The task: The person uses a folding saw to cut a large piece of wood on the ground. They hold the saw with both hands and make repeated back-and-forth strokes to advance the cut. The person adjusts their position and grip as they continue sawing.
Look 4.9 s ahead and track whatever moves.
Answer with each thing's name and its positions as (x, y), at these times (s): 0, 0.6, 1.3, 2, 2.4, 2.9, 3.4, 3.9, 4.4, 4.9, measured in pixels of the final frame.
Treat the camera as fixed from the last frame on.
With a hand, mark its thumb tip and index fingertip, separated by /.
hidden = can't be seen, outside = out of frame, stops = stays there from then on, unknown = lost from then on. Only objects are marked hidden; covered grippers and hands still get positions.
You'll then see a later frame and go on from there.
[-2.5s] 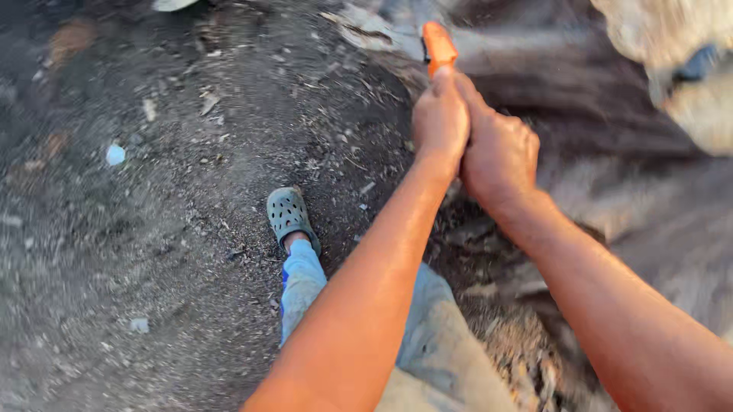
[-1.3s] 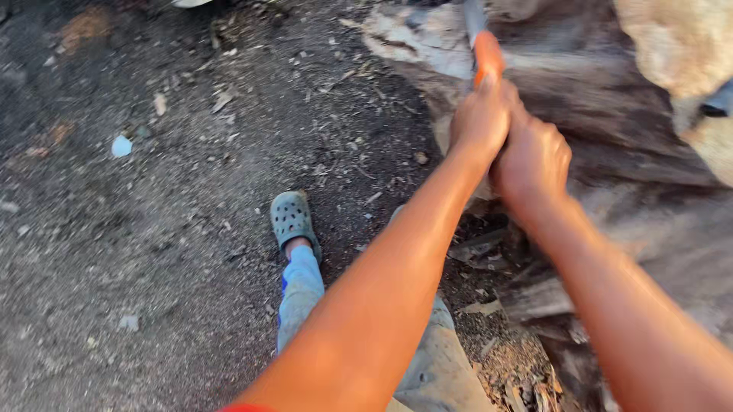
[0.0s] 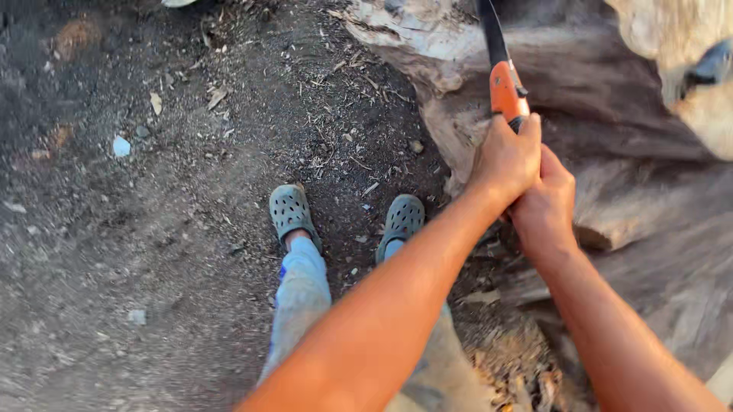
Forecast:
orange and black folding saw: (506, 87) (496, 99) (493, 90) (465, 19) (468, 42) (477, 68) (481, 60) (471, 6) (477, 77) (484, 63)
left hand: (530, 121)/(507, 132) (498, 111)/(501, 128) (501, 83)/(495, 91) (474, 44)/(476, 73) (474, 75)/(479, 99) (485, 62)/(486, 88) (485, 56)/(486, 84) (481, 39)/(479, 69) (484, 81)/(480, 102) (485, 51)/(486, 84)
right hand: (512, 147)/(504, 143) (516, 172)/(513, 130) (506, 137)/(502, 104) (489, 116)/(487, 59) (482, 131)/(487, 94) (500, 121)/(495, 85) (491, 119)/(496, 86) (483, 100)/(489, 77) (485, 151)/(492, 114) (487, 120)/(494, 73)

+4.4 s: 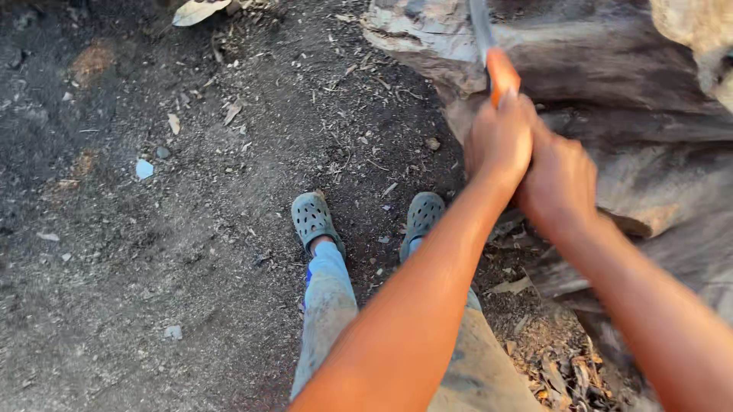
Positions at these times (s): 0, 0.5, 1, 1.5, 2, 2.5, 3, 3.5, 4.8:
orange and black folding saw: (502, 71) (507, 55) (531, 37) outside (535, 27) (525, 14) (525, 43) (514, 25) (508, 29)
left hand: (510, 75)/(504, 95) (508, 43)/(507, 75) (554, 85)/(533, 103) (529, 22)/(521, 55) (555, 67)/(531, 92) (539, 41)/(531, 67) (528, 72)/(521, 91) (525, 33)/(517, 59) (517, 62)/(510, 85)
right hand: (516, 145)/(519, 107) (516, 113)/(520, 65) (555, 98)/(540, 108) (536, 55)/(516, 77) (535, 106)/(566, 57) (521, 82)/(544, 35) (530, 101)/(542, 69) (527, 63)/(513, 46) (526, 75)/(512, 60)

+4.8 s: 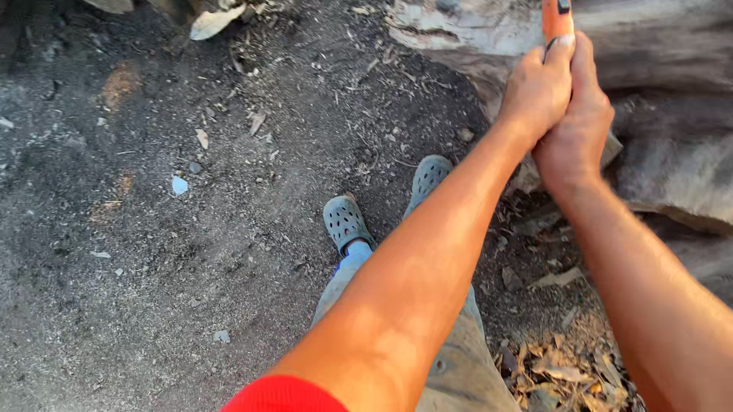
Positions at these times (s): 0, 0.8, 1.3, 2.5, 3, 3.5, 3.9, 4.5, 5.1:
orange and black folding saw: (557, 16) outside (550, 20) outside outside (538, 61) (544, 59) outside (546, 31)
left hand: (568, 52)/(556, 75) outside/(556, 38) (573, 43)/(547, 64) outside/(540, 39) (534, 8)/(536, 36) (544, 56)/(542, 90) (558, 50)/(547, 46) (540, 7)/(539, 47) (552, 26)/(541, 57)
right hand: (583, 70)/(564, 52) (581, 30)/(546, 23) (581, 58)/(554, 45) (555, 85)/(556, 43) (543, 81)/(544, 27) (559, 144)/(557, 72) (563, 132)/(559, 67) (547, 79)/(550, 32) (568, 111)/(566, 50)

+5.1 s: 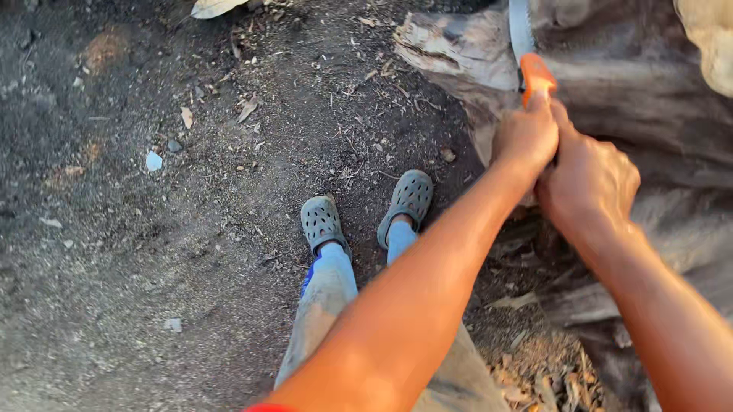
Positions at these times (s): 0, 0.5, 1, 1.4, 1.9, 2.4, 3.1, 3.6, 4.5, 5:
orange and black folding saw: (536, 74) (539, 21) (524, 79) (535, 96) (554, 101) (551, 55) (561, 96) (564, 111) (593, 101) (571, 109)
left hand: (541, 71)/(527, 97) (544, 39)/(532, 72) (531, 98)/(524, 121) (541, 112)/(537, 130) (560, 111)/(552, 125) (558, 77)/(555, 112) (563, 140)/(557, 151) (571, 111)/(563, 136) (615, 139)/(586, 157) (600, 119)/(570, 146)
right hand: (546, 148)/(551, 94) (541, 118)/(551, 88) (528, 171)/(541, 116) (539, 181)/(551, 123) (558, 189)/(570, 125) (575, 152)/(577, 94) (571, 193)/(585, 140) (576, 192)/(589, 139) (608, 163)/(609, 148) (576, 165)/(583, 139)

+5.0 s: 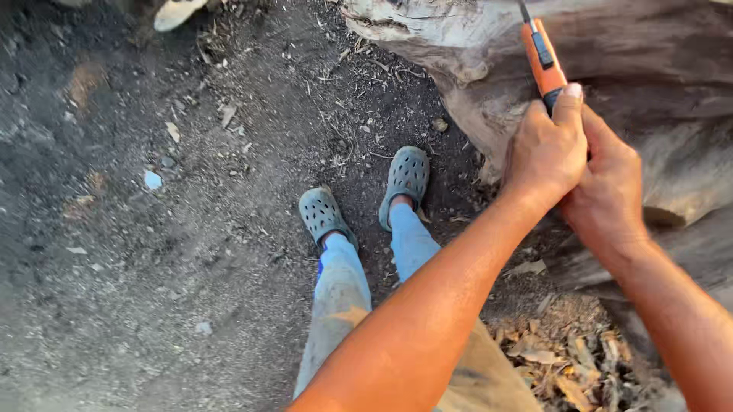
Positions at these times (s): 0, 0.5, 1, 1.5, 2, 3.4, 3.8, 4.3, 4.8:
orange and black folding saw: (543, 55) (535, 1) (516, 64) (518, 98) (543, 46) (518, 39) (547, 49) outside (508, 59)
left hand: (577, 60)/(554, 95) (579, 8)/(563, 53) (529, 112)/(533, 126) (537, 110)/(520, 129) (566, 74)/(540, 93) (542, 55)/(527, 76) (568, 82)/(542, 102) (554, 1)/(537, 28) (544, 66)/(520, 59)
right hand: (551, 119)/(559, 87) (568, 69)/(553, 79) (541, 181)/(548, 117) (523, 177)/(542, 141) (550, 131)/(563, 132) (529, 127)/(540, 138) (545, 139)/(549, 147) (530, 64)/(538, 89) (516, 119)/(500, 124)

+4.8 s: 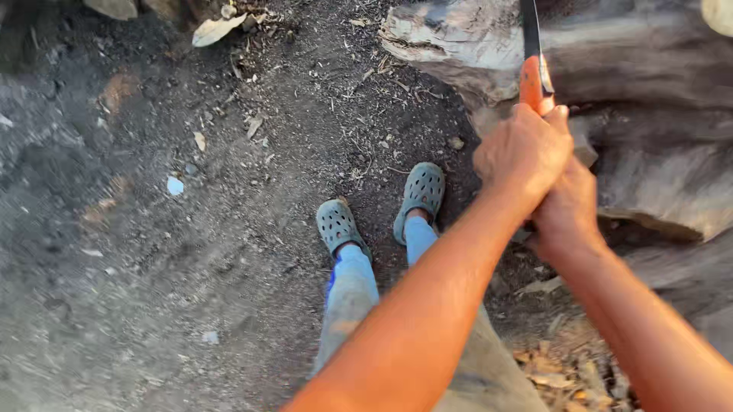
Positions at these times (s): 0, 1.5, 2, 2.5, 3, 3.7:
orange and black folding saw: (536, 82) (571, 19) (545, 38) (526, 92) (527, 35) (541, 65)
left hand: (568, 90)/(543, 83) (589, 32)/(572, 52) (480, 122)/(482, 125) (369, 326)/(361, 319) (362, 321)/(355, 324) (355, 325)/(354, 329)
right hand: (546, 136)/(530, 141) (582, 83)/(602, 80) (570, 79)/(552, 115) (558, 108)/(521, 140) (536, 94)/(566, 98) (534, 113)/(565, 117)

